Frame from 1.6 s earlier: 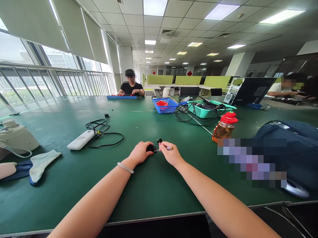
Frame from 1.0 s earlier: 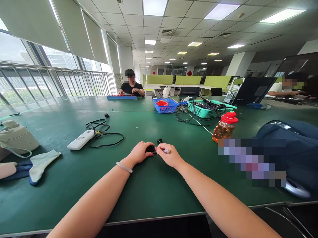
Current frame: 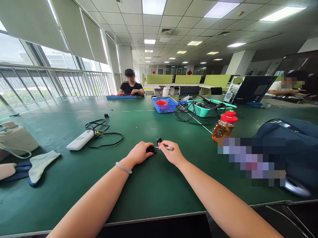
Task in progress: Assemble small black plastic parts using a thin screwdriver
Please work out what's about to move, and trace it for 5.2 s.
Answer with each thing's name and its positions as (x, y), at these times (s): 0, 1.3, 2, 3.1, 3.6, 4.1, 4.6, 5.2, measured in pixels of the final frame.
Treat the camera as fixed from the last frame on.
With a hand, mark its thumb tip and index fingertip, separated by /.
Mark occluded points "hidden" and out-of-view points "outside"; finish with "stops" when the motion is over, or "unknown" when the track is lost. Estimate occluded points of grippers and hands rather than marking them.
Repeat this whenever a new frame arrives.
black plastic frame housing: (151, 149) (149, 148) (149, 150) (143, 155) (86, 166) (73, 171) (75, 172) (76, 172)
small black plastic insert: (159, 140) (157, 142) (151, 147) hidden hidden (63, 159) hidden hidden
left hand: (152, 154)/(154, 146) (153, 149)/(152, 145) (154, 152)/(154, 143) (147, 155)/(147, 154) (93, 165)/(94, 162) (63, 158)/(69, 155) (73, 162)/(75, 163) (78, 164)/(80, 163)
right hand: (158, 144)/(160, 151) (162, 146)/(160, 144) (163, 142)/(161, 145) (168, 136)/(167, 147) stops

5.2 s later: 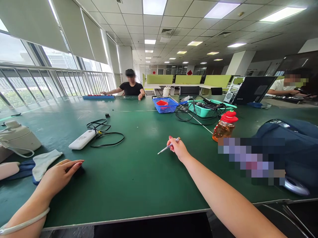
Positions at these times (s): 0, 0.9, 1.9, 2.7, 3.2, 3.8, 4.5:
black plastic frame housing: (79, 171) hidden (84, 169) (84, 166) (85, 166) (87, 165) (87, 165)

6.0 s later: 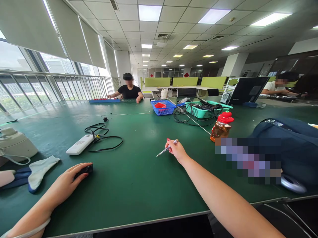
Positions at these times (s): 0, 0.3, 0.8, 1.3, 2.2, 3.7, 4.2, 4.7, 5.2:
thin screwdriver: (167, 148) (167, 148) (167, 148) (167, 148) (167, 147) (157, 162) (156, 163) (158, 161) (159, 157)
black plastic frame housing: (85, 171) (85, 171) (85, 171) (87, 171) (151, 149) (149, 149) stops
left hand: (87, 172)/(91, 164) (88, 172)/(92, 164) (88, 173)/(89, 163) (89, 173)/(91, 165) (152, 152)/(154, 145) (151, 152)/(150, 147) stops
right hand: (166, 138)/(166, 148) (166, 138)/(166, 148) (166, 138)/(166, 149) (166, 138)/(166, 149) (163, 142)/(164, 152) (151, 162)/(155, 163) (151, 165)/(154, 164) (152, 161)/(155, 162) (154, 156)/(155, 159)

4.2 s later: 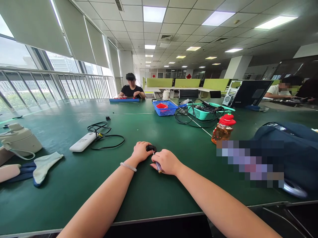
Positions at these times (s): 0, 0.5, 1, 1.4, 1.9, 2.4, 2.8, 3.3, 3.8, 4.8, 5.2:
thin screwdriver: (157, 163) (160, 160) (161, 157) (162, 156) (162, 156) (161, 155) (162, 153) (166, 148) (165, 147) (163, 146) (163, 146)
small black plastic insert: (154, 149) (154, 148) (154, 147) (154, 147) (154, 146) (152, 145) (154, 145) (157, 142) stops
right hand: (152, 164)/(155, 163) (153, 160)/(157, 161) (155, 155)/(157, 158) (156, 155)/(158, 158) (156, 154)/(158, 158) (156, 153)/(157, 156) (158, 153)/(158, 153) (160, 145)/(161, 149) (159, 143)/(162, 148) (159, 144)/(157, 146) (160, 145)/(158, 144)

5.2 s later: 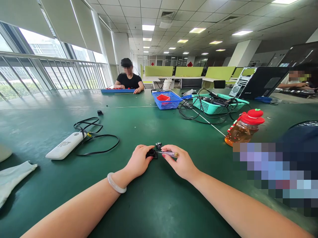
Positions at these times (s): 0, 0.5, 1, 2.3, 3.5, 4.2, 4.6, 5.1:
thin screwdriver: (168, 153) (170, 153) (169, 155) (164, 158) (164, 161) (166, 153) (166, 151) (182, 140)
left hand: (151, 157)/(155, 147) (150, 157)/(155, 147) (152, 158)/(155, 148) (155, 161)/(158, 150) (156, 161)/(157, 152) (156, 161)/(158, 151) (156, 160)/(158, 150) (156, 157)/(157, 146)
right hand: (164, 153)/(161, 151) (168, 152)/(169, 147) (167, 155)/(167, 149) (166, 160)/(160, 158) (167, 161)/(162, 159) (167, 154)/(164, 149) (167, 153)/(166, 148) (184, 141)/(187, 137)

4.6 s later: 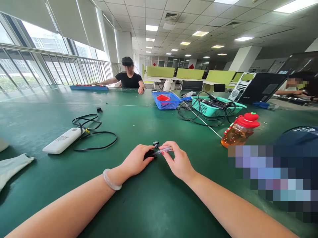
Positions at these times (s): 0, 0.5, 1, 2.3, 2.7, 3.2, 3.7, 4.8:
thin screwdriver: (163, 150) (179, 139) (173, 141) (166, 146) (173, 150) (173, 152) stops
black plastic frame housing: (150, 155) (151, 153) (151, 156) (145, 154) (147, 156) (149, 156) (149, 161) (38, 200)
small black plastic insert: (156, 143) (156, 143) (156, 143) (153, 149) (153, 154) (153, 156) hidden hidden
left hand: (153, 158)/(156, 149) (153, 156)/(155, 145) (143, 148)/(148, 146) (147, 154)/(150, 144) (153, 157)/(153, 150) (153, 157)/(154, 155) (147, 161)/(150, 159) unknown
right hand: (164, 152)/(163, 147) (181, 140)/(185, 137) (175, 140)/(174, 139) (169, 144)/(168, 142) (176, 145)/(175, 138) (171, 147)/(169, 141) (174, 141)/(172, 136) (173, 144)/(171, 137)

